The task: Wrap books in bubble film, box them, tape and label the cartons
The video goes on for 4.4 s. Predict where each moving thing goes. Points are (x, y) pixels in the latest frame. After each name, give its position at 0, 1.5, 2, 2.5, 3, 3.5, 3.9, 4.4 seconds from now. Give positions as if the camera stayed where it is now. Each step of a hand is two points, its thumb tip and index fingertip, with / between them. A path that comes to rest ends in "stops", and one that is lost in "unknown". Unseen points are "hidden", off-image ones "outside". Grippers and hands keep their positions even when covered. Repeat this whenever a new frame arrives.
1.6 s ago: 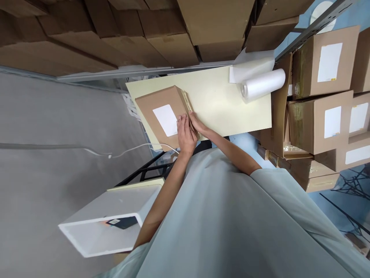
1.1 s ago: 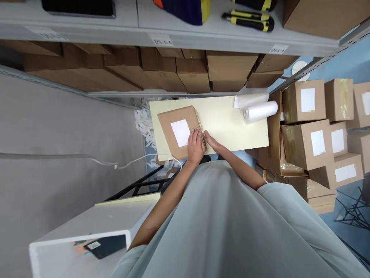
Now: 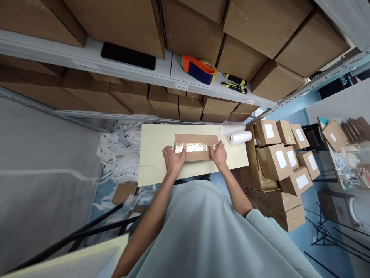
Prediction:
taped brown carton with white label: (196, 147) (193, 143) stops
white bubble film roll: (240, 137) (240, 137) (241, 136) (241, 143) (241, 144) (241, 144) (244, 144) (244, 147)
right hand: (209, 145)/(217, 140) (212, 159)/(211, 153) (238, 141)/(237, 131) (239, 148)/(234, 141) (240, 150)/(249, 144) (242, 150)/(248, 142) (241, 144)/(246, 137) (231, 132)/(231, 131)

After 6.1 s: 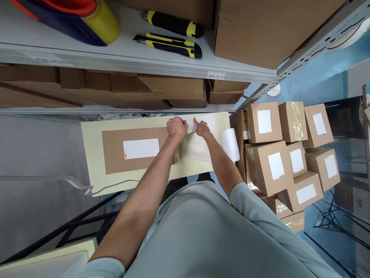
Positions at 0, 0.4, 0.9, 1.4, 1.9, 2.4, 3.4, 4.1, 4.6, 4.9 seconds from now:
white shipping label with yellow corner: (191, 124) (189, 125) (158, 151) (132, 178) outside outside outside outside outside outside
left hand: (185, 123)/(184, 124) (182, 123)/(182, 126) (136, 159)/(144, 164) (62, 204)/(88, 190) outside outside outside outside outside outside
right hand: (197, 130)/(194, 119) (198, 129)/(195, 118) (196, 130)/(198, 117) (137, 162)/(149, 157) outside/(33, 231) unknown

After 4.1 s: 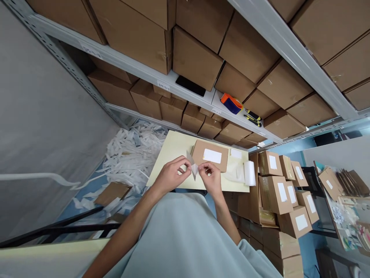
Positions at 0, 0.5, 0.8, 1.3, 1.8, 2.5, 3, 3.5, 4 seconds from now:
white shipping label with yellow corner: (194, 168) (205, 164) (210, 158) (202, 152) (202, 160) (214, 167) (207, 173) (225, 159) (216, 154)
white label backing paper: (190, 159) (121, 121) (51, 130) hidden hidden hidden hidden hidden hidden
left hand: (190, 169)/(190, 170) (127, 125)/(122, 124) (134, 104)/(117, 97) (198, 158)/(195, 161) (196, 164)/(191, 166) (204, 172)/(202, 175) (209, 164)/(204, 163) (215, 156)/(211, 157) (208, 151)/(206, 152)
right hand: (199, 167)/(198, 170) (212, 169)/(212, 174) (217, 165)/(214, 170) (200, 169)/(197, 167) (212, 163)/(209, 166) (223, 164)/(220, 166) (224, 180)/(220, 183) (239, 159)/(236, 163) (225, 155)/(224, 157)

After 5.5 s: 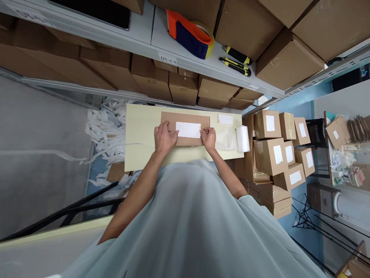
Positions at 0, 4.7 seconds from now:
taped brown carton with white label: (186, 129) (221, 193)
left hand: (177, 131)/(172, 124) (239, 191)/(238, 187)
right hand: (202, 131)/(203, 130) (247, 207)/(244, 206)

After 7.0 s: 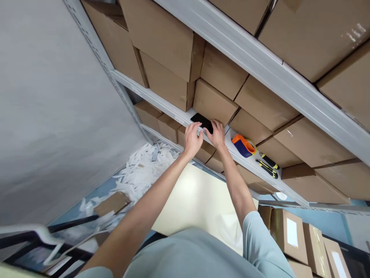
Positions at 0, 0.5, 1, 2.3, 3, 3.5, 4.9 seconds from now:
left hand: (202, 131)/(203, 124) (202, 135)/(205, 127) (201, 137)/(204, 128) (204, 127)/(202, 122) (197, 141)/(198, 136) (198, 152)/(199, 144) (186, 214)/(193, 203)
right hand: (204, 127)/(208, 122) (202, 131)/(208, 124) (199, 132)/(209, 117) (201, 130)/(210, 115) (200, 129)/(210, 115) (201, 129)/(210, 116) (191, 218)/(192, 209)

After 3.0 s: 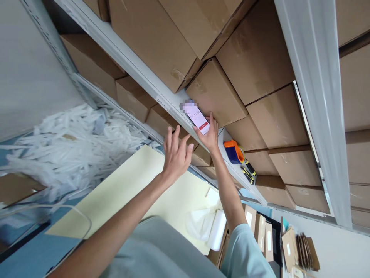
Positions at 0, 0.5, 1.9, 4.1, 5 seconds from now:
black smartphone: (196, 117) (196, 117) (200, 128) stops
left hand: (191, 146)/(191, 136) (191, 161)/(191, 149) (167, 244)/(174, 225) unknown
right hand: (193, 125)/(209, 110) (195, 125)/(208, 111) (175, 251)/(174, 234) unknown

